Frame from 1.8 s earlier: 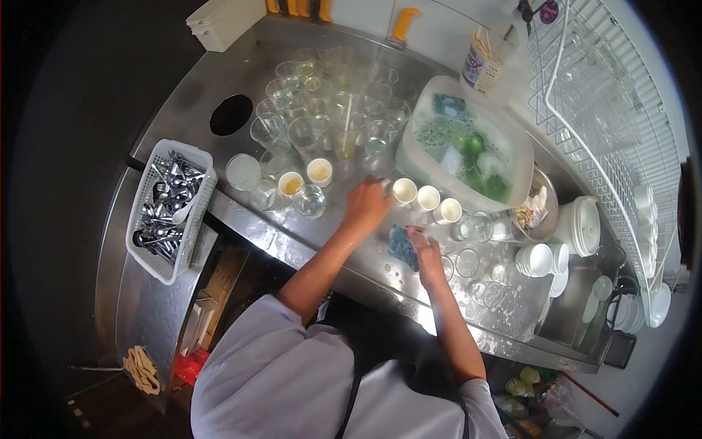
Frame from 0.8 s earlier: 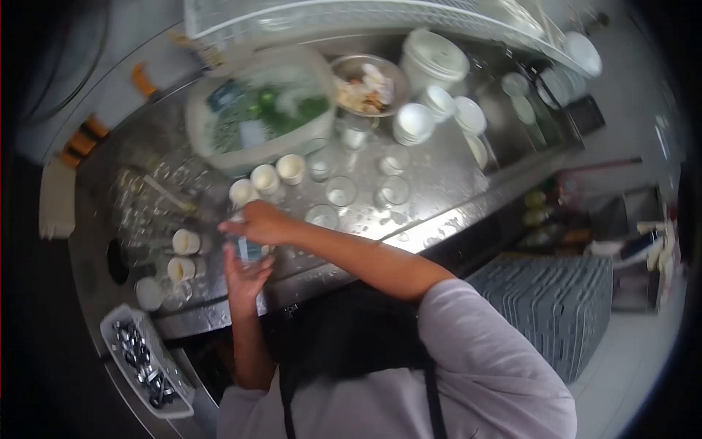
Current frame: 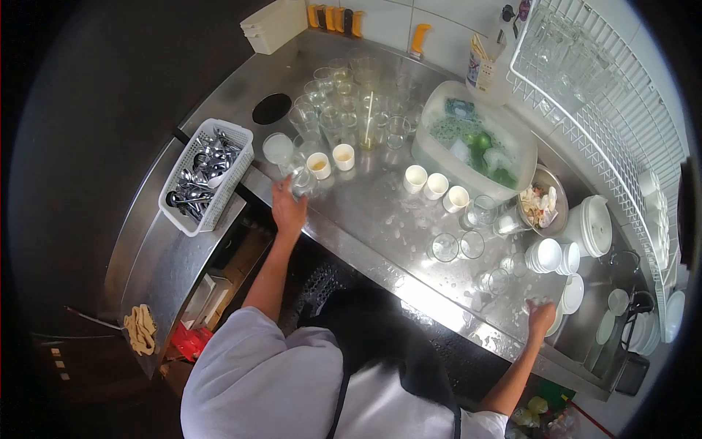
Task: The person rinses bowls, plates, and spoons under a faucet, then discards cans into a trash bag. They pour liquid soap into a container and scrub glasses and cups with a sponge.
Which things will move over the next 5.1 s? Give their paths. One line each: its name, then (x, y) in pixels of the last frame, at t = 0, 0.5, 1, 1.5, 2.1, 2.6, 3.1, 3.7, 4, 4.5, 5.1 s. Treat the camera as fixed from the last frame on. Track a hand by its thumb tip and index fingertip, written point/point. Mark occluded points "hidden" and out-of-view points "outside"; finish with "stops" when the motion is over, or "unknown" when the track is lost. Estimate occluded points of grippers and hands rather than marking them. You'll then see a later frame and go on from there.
blue-green sponge: (536, 306) (543, 312) (501, 276) (399, 198) (423, 165) (500, 175) (482, 147) (386, 166) (436, 170) (501, 177) (492, 174)
small white cup: (318, 166) (318, 165) (336, 192) (385, 222) (402, 198) (419, 218) stops
small white cup: (343, 157) (343, 157) (343, 157) (343, 157) (343, 157) (343, 157) (344, 155) (388, 195) (384, 193) (377, 200) (404, 199)
left hand: (305, 197)/(292, 176) (335, 180)/(327, 165) (348, 197)/(338, 192) (395, 211)/(400, 206) (411, 207)/(402, 182) (417, 187)/(411, 157) (352, 165)/(339, 153) (395, 177)/(401, 178) (381, 195)/(381, 177) (384, 210)/(380, 184) (377, 137)/(355, 124)
right hand: (530, 303)/(544, 301) (552, 303)/(552, 307) (524, 271)/(512, 262) (384, 197)/(391, 183) (441, 143)/(434, 146) (487, 184)/(491, 180) (485, 142)/(490, 137) (384, 163)/(384, 152) (377, 160)/(377, 164) (523, 165)/(513, 167) (484, 184)/(487, 176)

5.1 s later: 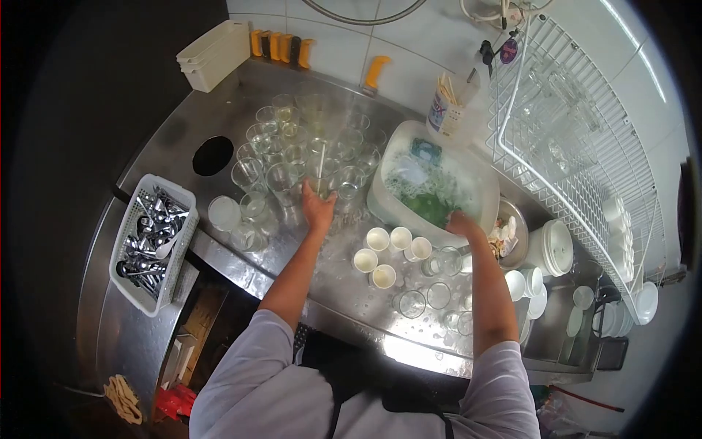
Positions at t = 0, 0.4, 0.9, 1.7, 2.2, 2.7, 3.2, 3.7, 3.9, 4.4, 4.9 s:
blue-green sponge: (453, 217) (516, 263) (522, 307) (481, 292) (424, 307) (400, 328) (413, 245) (424, 263) (413, 259) (382, 247) (330, 260)
tall clear glass: (320, 170) (365, 198) (500, 246) (456, 305) (438, 301) (414, 318) (352, 229) (372, 209) stops
pale drinking straw: (321, 165) (357, 195) (497, 239) (496, 231) (496, 231) (496, 231) (496, 231) hidden hidden hidden hidden
tall flared clear glass: (284, 184) (284, 184) (284, 184) (284, 184) (284, 184) (284, 184) (284, 184) (284, 184) (283, 185) (310, 189) (323, 267)
left hand: (331, 192)/(306, 179) (366, 227)/(356, 198) (524, 241)/(507, 244) (458, 290)/(459, 297) (424, 320)/(438, 287) (395, 344)/(393, 319) (345, 246)/(338, 221) (336, 236)/(336, 212) (302, 218)/(277, 208) (324, 210)/(306, 190) (310, 264)/(340, 267)
right hand: (446, 229)/(448, 219) (519, 262)/(525, 252) (536, 307)/(532, 301) (501, 267)/(489, 270) (449, 301)/(436, 297) (413, 342)/(405, 328) (411, 244)/(414, 234) (429, 261)/(433, 256) (419, 255)/(422, 253) (390, 245)/(393, 235) (339, 250)/(336, 240)

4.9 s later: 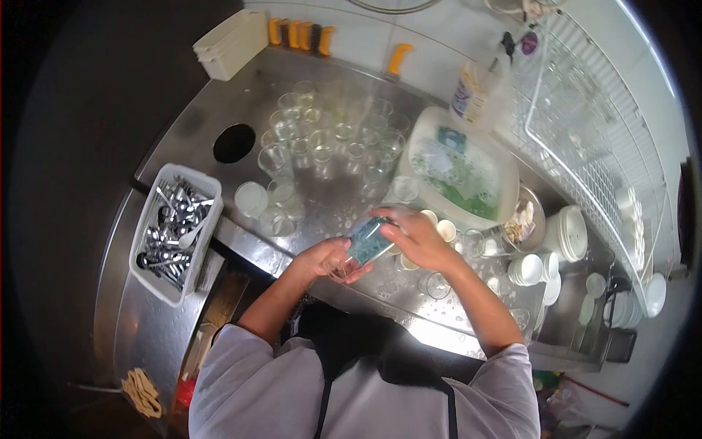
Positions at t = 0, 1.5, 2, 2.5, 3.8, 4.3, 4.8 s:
blue-green sponge: (370, 240) (409, 260) (418, 267) (414, 187) (451, 212) (475, 198) (469, 199)
tall flared clear glass: (362, 248) (387, 218) stops
tall flared clear glass: (275, 162) (273, 157) (293, 151) (370, 232) (350, 205) (357, 204) (357, 204)
left hand: (346, 246)/(373, 248) (290, 163)/(264, 137) (314, 159)/(289, 126) (365, 212)/(393, 211) (353, 222)/(338, 192) (244, 225)/(224, 207) (267, 210)/(246, 192)
right hand: (380, 230)/(375, 221) (406, 255)/(418, 249) (417, 261)/(428, 256) (422, 184)/(424, 175) (471, 198)/(468, 195) (468, 209)/(474, 203) (465, 202)/(475, 190)

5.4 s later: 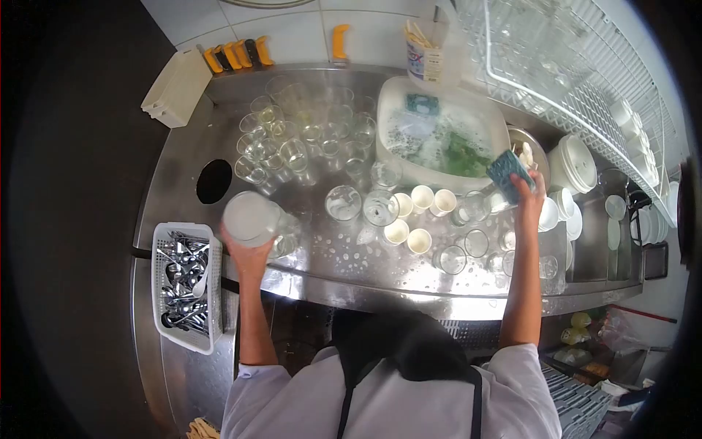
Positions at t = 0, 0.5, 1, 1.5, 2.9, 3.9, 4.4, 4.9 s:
blue-green sponge: (510, 176) (561, 267) (569, 271) (523, 236) (447, 264) (475, 236) (474, 238) (545, 226)
clear drinking glass: (250, 219) (518, 190) (560, 194) (526, 233) (449, 264) (480, 237) (479, 240) (534, 228)
left hand: (274, 232)/(235, 213) (516, 216)/(505, 173) (561, 187)/(554, 191) (517, 259)/(515, 207) (425, 284)/(451, 241) (462, 253)/(474, 221) (454, 245)/(472, 214) (512, 243)/(521, 195)
right hand: (515, 177)/(523, 177) (565, 270)/(572, 271) (578, 271)/(578, 267) (534, 216)/(524, 215) (448, 296)/(449, 272) (489, 261)/(490, 237) (472, 270)/(475, 244) (535, 236)/(543, 214)

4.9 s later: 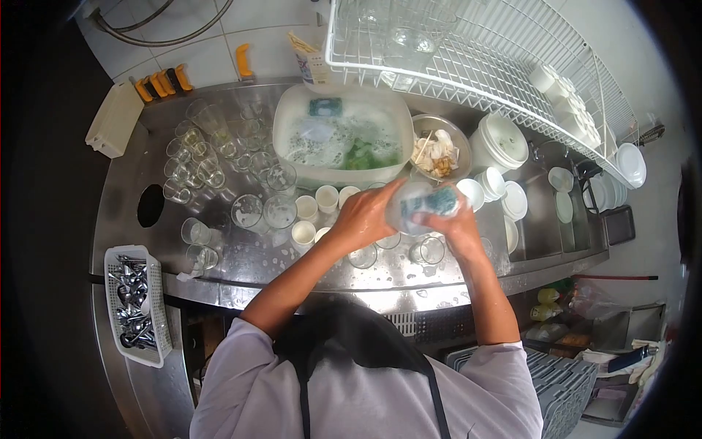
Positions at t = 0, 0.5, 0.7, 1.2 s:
blue-green sponge: (430, 204) (440, 195) (415, 199) (420, 191)
clear drinking glass: (417, 209) (438, 201) (413, 201) (418, 196)
left hand: (403, 228)/(403, 177) (281, 202)/(269, 177) (203, 220)/(196, 207) (172, 182)/(165, 170)
right hand: (416, 216)/(428, 192) (432, 205)/(442, 188) (408, 210)/(418, 196) (404, 194)/(424, 183)

